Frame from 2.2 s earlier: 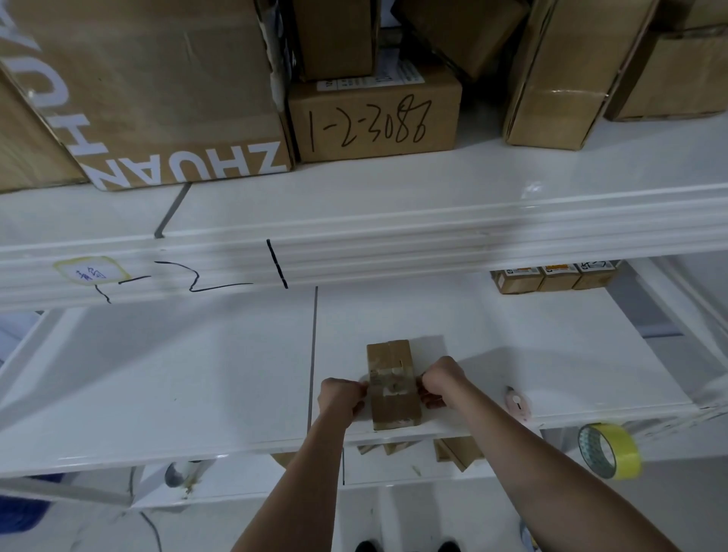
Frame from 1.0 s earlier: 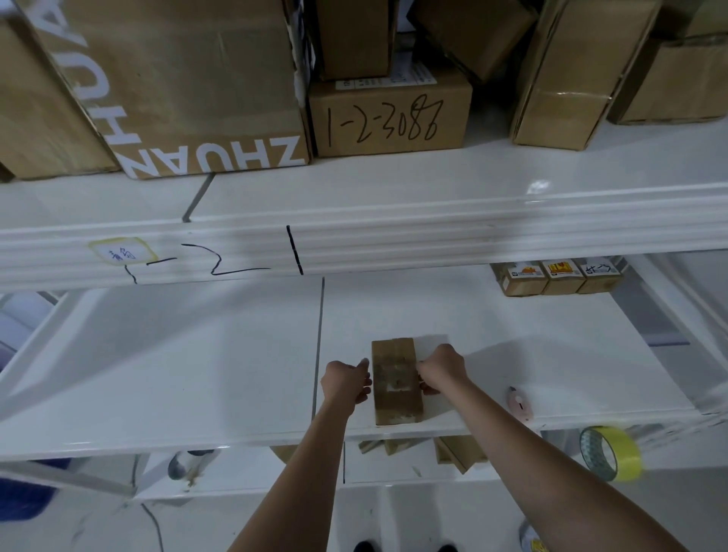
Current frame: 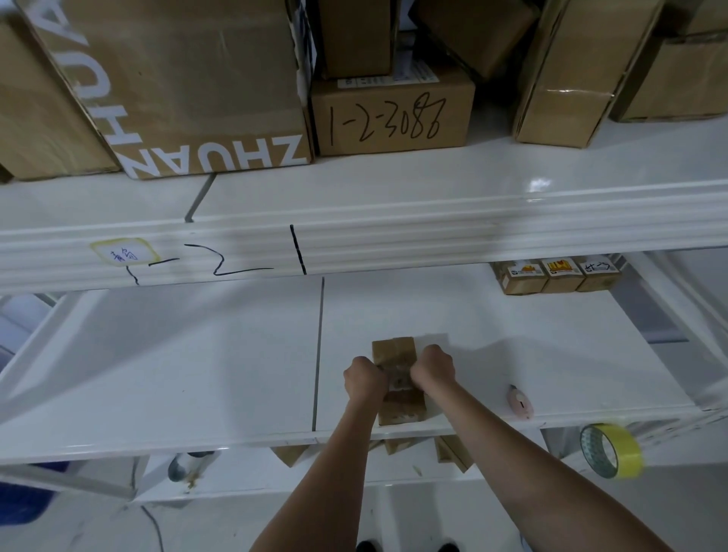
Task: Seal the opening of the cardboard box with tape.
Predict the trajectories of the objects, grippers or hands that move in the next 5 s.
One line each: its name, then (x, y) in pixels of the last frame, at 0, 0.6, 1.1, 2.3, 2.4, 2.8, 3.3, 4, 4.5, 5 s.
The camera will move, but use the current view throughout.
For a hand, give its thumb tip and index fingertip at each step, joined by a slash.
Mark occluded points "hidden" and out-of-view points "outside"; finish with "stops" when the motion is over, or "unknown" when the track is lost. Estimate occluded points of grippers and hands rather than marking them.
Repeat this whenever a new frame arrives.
left hand: (370, 374)/(375, 377) (364, 362)/(377, 377) (356, 343)/(369, 378) (386, 380)/(375, 386) (389, 382)/(376, 389) (391, 386)/(378, 388) (390, 378)/(377, 384) stops
right hand: (423, 366)/(423, 363) (413, 366)/(409, 368) (420, 339)/(421, 370) (419, 368)/(423, 367) (415, 370)/(421, 368) (422, 380)/(422, 381) (419, 371)/(422, 370) (420, 362)/(425, 361) (418, 371)/(423, 366) (424, 371)/(423, 370)

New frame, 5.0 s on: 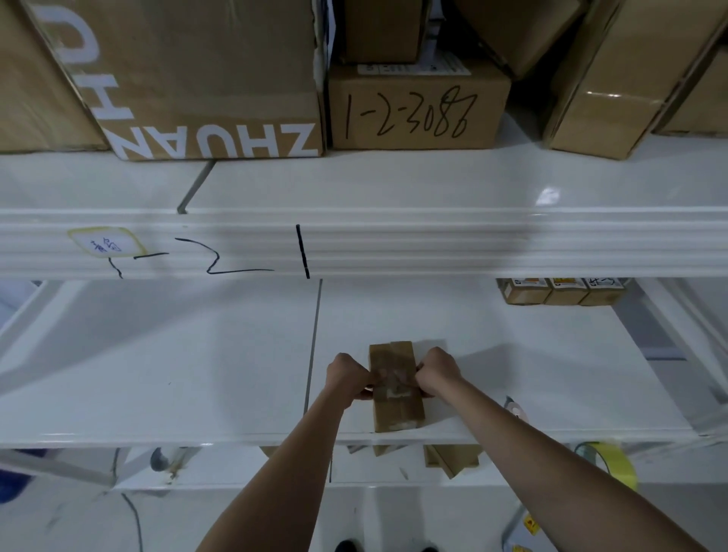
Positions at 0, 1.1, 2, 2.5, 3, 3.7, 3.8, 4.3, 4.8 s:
small cardboard box with shipping label: (397, 386) (395, 387) (395, 361) (414, 356) (402, 352) (398, 353) (401, 355) (404, 351) (405, 358)
left hand: (387, 378)/(370, 380) (368, 383)/(367, 388) (381, 322)/(390, 351) (381, 331)/(376, 325) (381, 335)/(393, 337) (374, 321)/(393, 335) (379, 325)/(391, 335) (397, 338)/(383, 337) (395, 339)/(395, 345)
right hand: (420, 377)/(419, 377) (420, 382)/(424, 381) (397, 324)/(401, 349) (418, 327)/(433, 345) (421, 312)/(413, 332) (411, 317)/(404, 333) (421, 317)/(411, 334) (420, 325)/(430, 326) (409, 337)/(410, 345)

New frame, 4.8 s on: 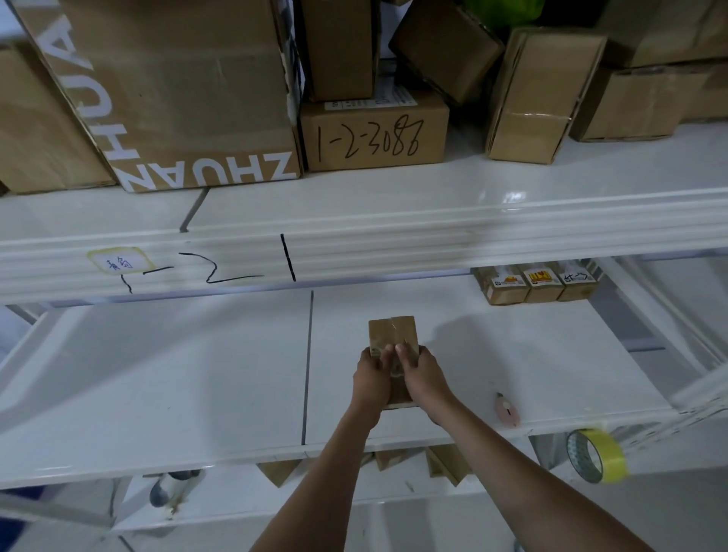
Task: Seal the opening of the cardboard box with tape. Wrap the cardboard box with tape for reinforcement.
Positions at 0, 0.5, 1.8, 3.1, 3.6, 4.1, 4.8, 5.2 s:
small cardboard box with shipping label: (396, 361) (412, 392) stops
yellowish roll of clear tape: (596, 455) (596, 455) (623, 460) (640, 460) (588, 446) (514, 448) (382, 392) (381, 387)
left hand: (385, 344)/(386, 351) (395, 384)/(390, 369) (605, 458)/(591, 456) (628, 448)/(609, 437) (575, 415)/(578, 409) (498, 423)/(489, 416) (388, 371)/(386, 372) (394, 367)/(387, 366)
right hand: (397, 341)/(400, 349) (418, 367)/(425, 390) (634, 435)/(633, 449) (592, 414)/(610, 422) (583, 410)/(581, 411) (523, 400)/(524, 404) (424, 368)/(429, 367) (443, 359)/(442, 355)

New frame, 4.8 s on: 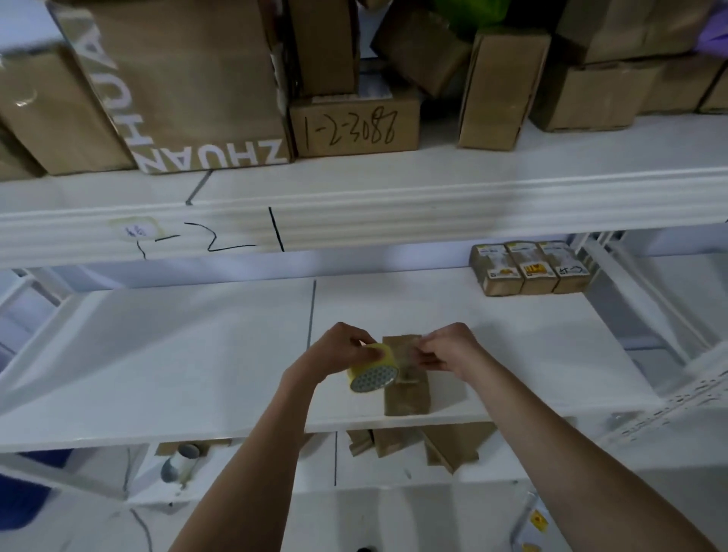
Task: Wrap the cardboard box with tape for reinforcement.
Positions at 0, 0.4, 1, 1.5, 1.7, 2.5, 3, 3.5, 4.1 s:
yellowish roll of clear tape: (372, 368) (372, 365) (360, 371) (347, 370) (347, 371) (350, 376) (352, 379) stops
left hand: (379, 351)/(377, 352) (386, 348)/(380, 348) (371, 350)/(353, 364) (375, 355)/(355, 360) (375, 357)/(356, 361) (375, 362)/(358, 364) stops
right hand: (414, 349)/(419, 349) (432, 342)/(431, 337) (424, 349)/(428, 353) (425, 357)/(430, 360) (427, 361)/(431, 366) (430, 360)/(433, 364) (431, 365)/(431, 366) (433, 374)/(436, 363) (435, 379)/(436, 367)

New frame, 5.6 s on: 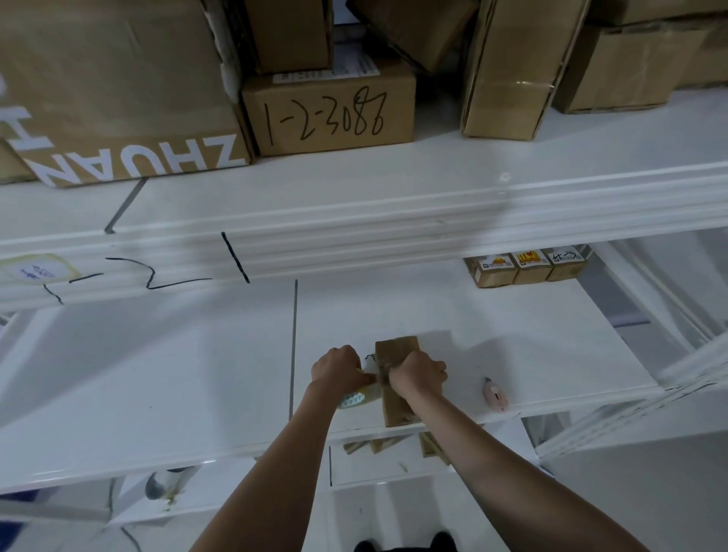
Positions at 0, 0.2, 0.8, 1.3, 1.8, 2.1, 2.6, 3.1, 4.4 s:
small cardboard box with shipping label: (400, 380) (404, 379) (402, 376) (402, 376) (401, 377) (404, 374) (410, 376) (407, 369) (405, 366)
yellowish roll of clear tape: (354, 390) (358, 392) (347, 391) (348, 388) (346, 388) (355, 381) (361, 380) (349, 386) (361, 373)
left hand: (372, 373)/(356, 377) (376, 374)/(358, 378) (357, 369)/(339, 385) (363, 368)/(342, 385) (348, 374)/(342, 383) (356, 366)/(354, 377) (370, 362)/(366, 371) (370, 362)/(360, 368) (383, 349)/(375, 356)
right hand: (394, 365)/(410, 366) (383, 361)/(427, 359) (386, 354)/(429, 354) (373, 362)/(428, 354) (379, 367)/(428, 353) (391, 362)/(432, 349) (401, 362)/(438, 354) (404, 351)/(435, 345) (386, 365)/(393, 362)

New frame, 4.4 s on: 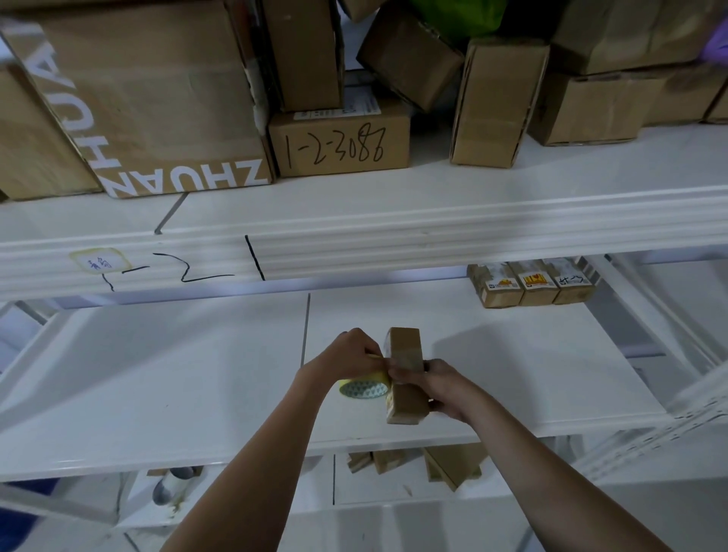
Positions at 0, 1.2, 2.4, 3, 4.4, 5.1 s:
yellowish roll of clear tape: (364, 381) (362, 384) (361, 378) (357, 372) stops
left hand: (386, 359)/(379, 366) (386, 368)/(373, 371) (386, 367)/(369, 366) (375, 357)/(348, 365) (375, 355)/(362, 365) (374, 351)/(363, 365)
right hand: (387, 373)/(395, 372) (409, 368)/(410, 371) (394, 362)/(400, 362) (397, 357)/(400, 359) (401, 351)/(393, 354) (393, 356)/(392, 352)

